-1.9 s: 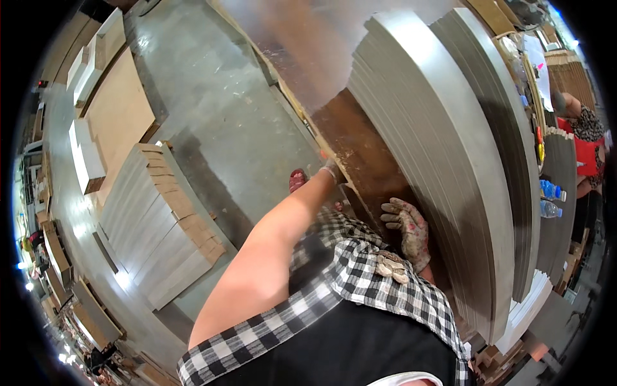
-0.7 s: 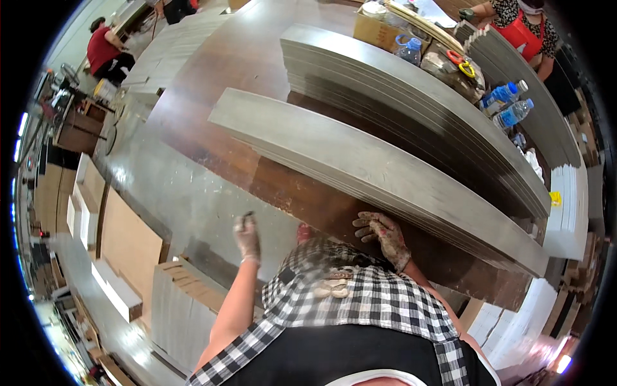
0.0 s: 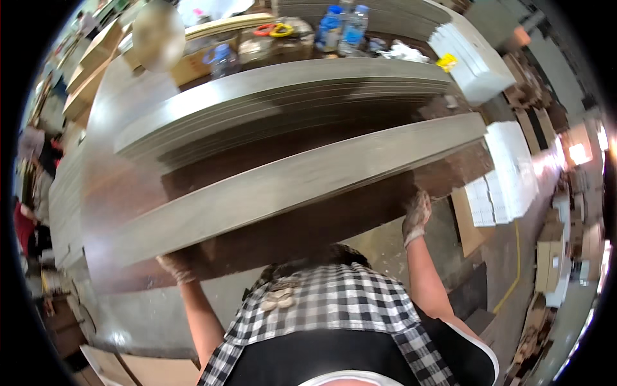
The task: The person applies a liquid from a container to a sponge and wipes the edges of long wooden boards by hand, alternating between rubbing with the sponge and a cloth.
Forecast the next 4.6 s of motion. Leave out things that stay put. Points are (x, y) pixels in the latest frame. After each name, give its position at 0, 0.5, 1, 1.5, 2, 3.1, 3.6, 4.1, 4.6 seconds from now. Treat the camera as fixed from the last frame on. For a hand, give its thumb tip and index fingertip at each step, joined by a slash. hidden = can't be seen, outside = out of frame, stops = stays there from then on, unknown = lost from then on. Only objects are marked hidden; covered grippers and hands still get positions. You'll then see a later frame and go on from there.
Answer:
stack of long grey wooden boards: (304, 181) (320, 197) hidden hidden hidden (386, 182) (411, 155) (344, 165) (328, 192)
left hand: (163, 236)/(168, 227) (149, 249)/(147, 238) unknown
right hand: (420, 190)/(414, 182) (460, 156)/(452, 148) unknown

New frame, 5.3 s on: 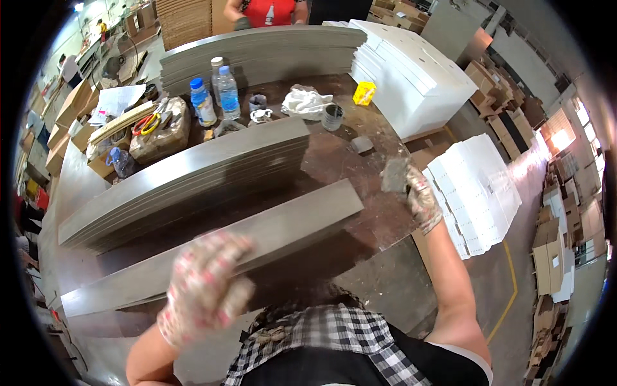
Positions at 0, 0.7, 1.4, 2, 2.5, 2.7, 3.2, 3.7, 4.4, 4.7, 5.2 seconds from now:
grey stained sponge: (394, 176) (373, 205) (344, 181) (344, 164) (345, 165) (345, 163) (332, 152) (331, 150) stops
left hand: (248, 283)/(256, 245) (364, 202)/(369, 196) (336, 179)/(334, 174) (337, 163)/(333, 158) (338, 164)/(333, 158) (339, 163)/(333, 157) (324, 153)/(319, 146) stops
right hand: (402, 174)/(392, 162) (384, 200)/(364, 193) (327, 111)/(321, 108) (328, 109)/(325, 110) (329, 113)/(327, 112) (328, 111)/(326, 110) (329, 117)/(328, 115) (330, 115)/(327, 113) (327, 117)/(326, 115) stops

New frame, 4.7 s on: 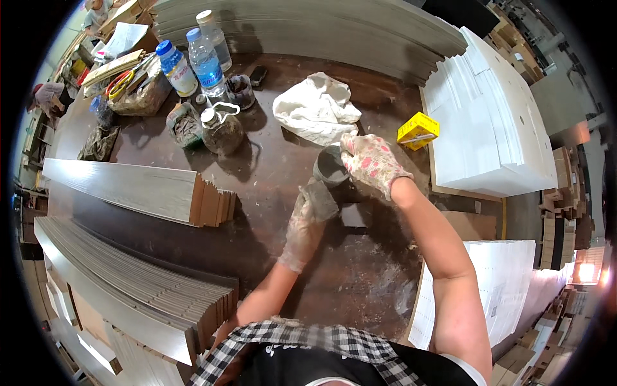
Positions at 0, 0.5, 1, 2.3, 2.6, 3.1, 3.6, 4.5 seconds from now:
grey stained sponge: (320, 201) (314, 201) (316, 201) (326, 206) (324, 210) (319, 208) (324, 220) (318, 214)
thin metal spatula: (339, 157) (341, 163) (349, 163) (354, 198) (345, 213) (346, 225) (341, 213) (332, 238)
left hand: (310, 202)/(315, 183) (303, 203)/(313, 185) (303, 200)/(309, 183) (308, 203)/(323, 191) (308, 205)/(324, 193) (303, 206)/(315, 191) (307, 213)/(318, 200) (300, 212)/(307, 194)
right hand: (343, 155)/(346, 150) (346, 158)/(348, 154) (367, 158)/(364, 162) (373, 196)/(361, 192) (368, 206)/(358, 204) (368, 218)/(357, 215) (367, 212)/(356, 210) (354, 256)/(347, 249)

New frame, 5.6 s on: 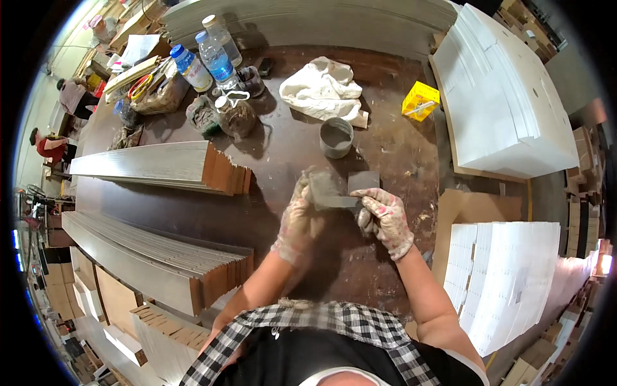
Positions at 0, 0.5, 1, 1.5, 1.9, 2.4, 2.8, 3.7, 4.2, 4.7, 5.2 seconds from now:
grey stained sponge: (325, 189) (319, 179) (329, 209) (312, 265) (333, 299) (239, 363) (264, 349) (117, 252) (251, 274) (243, 293) (271, 330)
thin metal spatula: (339, 202) (344, 130) (339, 138) (339, 138) (339, 138) hidden hidden hidden hidden hidden hidden
left hand: (305, 187)/(311, 171) (301, 179)/(305, 165) (309, 212)/(315, 188) (293, 279)/(297, 252) (257, 324)/(268, 299) (148, 292)/(107, 260) (161, 269)/(151, 231) (110, 256)/(98, 228) (107, 249)/(99, 224) (107, 254)/(100, 220) (108, 254)/(99, 223)
right hand: (367, 197)/(357, 194) (360, 123)/(360, 111) (343, 227)/(348, 199) (304, 285)/(317, 236) (328, 331)/(345, 262) (231, 381)/(260, 360) (252, 368)/(295, 340) (113, 266)/(115, 243) (238, 278)/(262, 259) (229, 295)/(255, 275) (263, 339)/(284, 322)

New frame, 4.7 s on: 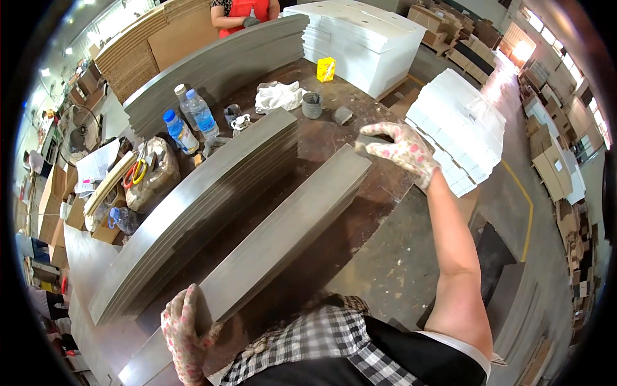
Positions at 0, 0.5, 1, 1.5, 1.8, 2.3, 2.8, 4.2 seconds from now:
grey stained sponge: (369, 145) (397, 150) (266, 230) (266, 224) (276, 228) (277, 218) (265, 214) (107, 358)
dirty brown-grey rag: (133, 246) (133, 246) (133, 246) (133, 246) (133, 246) (143, 240) (94, 331) (181, 381)
left hand: (224, 324)/(190, 286) (224, 324)/(192, 287) (198, 328)/(170, 294) (191, 331)/(174, 307) (114, 253)/(115, 250) (130, 256)/(129, 256) (73, 336)/(57, 315) (180, 382)/(154, 373)
right hand: (367, 149)/(362, 134) (402, 156)/(395, 141) (284, 250)/(268, 196) (268, 235)/(274, 198) (277, 235)/(277, 204) (283, 227)/(272, 200) (269, 212)/(257, 185) (113, 362)/(98, 349)

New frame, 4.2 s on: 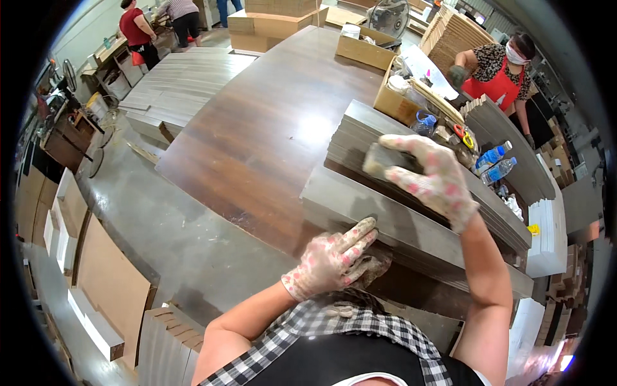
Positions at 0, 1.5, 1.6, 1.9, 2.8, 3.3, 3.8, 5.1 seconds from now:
grey stained sponge: (385, 162) (367, 170) (345, 164) (411, 202) (391, 186) (490, 248) (500, 251) (531, 298)
dirty brown-grey rag: (371, 265) (369, 265) (374, 266) (371, 267) (391, 283) (414, 297) (465, 305) (499, 303)
left hand: (366, 264)/(373, 232) (360, 268)/(372, 243) (362, 266)/(373, 244) (361, 265)/(371, 242) (369, 285)/(388, 270) (394, 298)/(415, 288) (440, 314)/(459, 305) (455, 292)/(472, 286)
right hand: (393, 176)/(389, 144) (374, 182)/(377, 158) (348, 173)/(350, 150) (414, 213)/(413, 190) (392, 199)/(395, 175) (486, 253)/(489, 239) (500, 260)/(502, 245) (528, 302)/(533, 295)

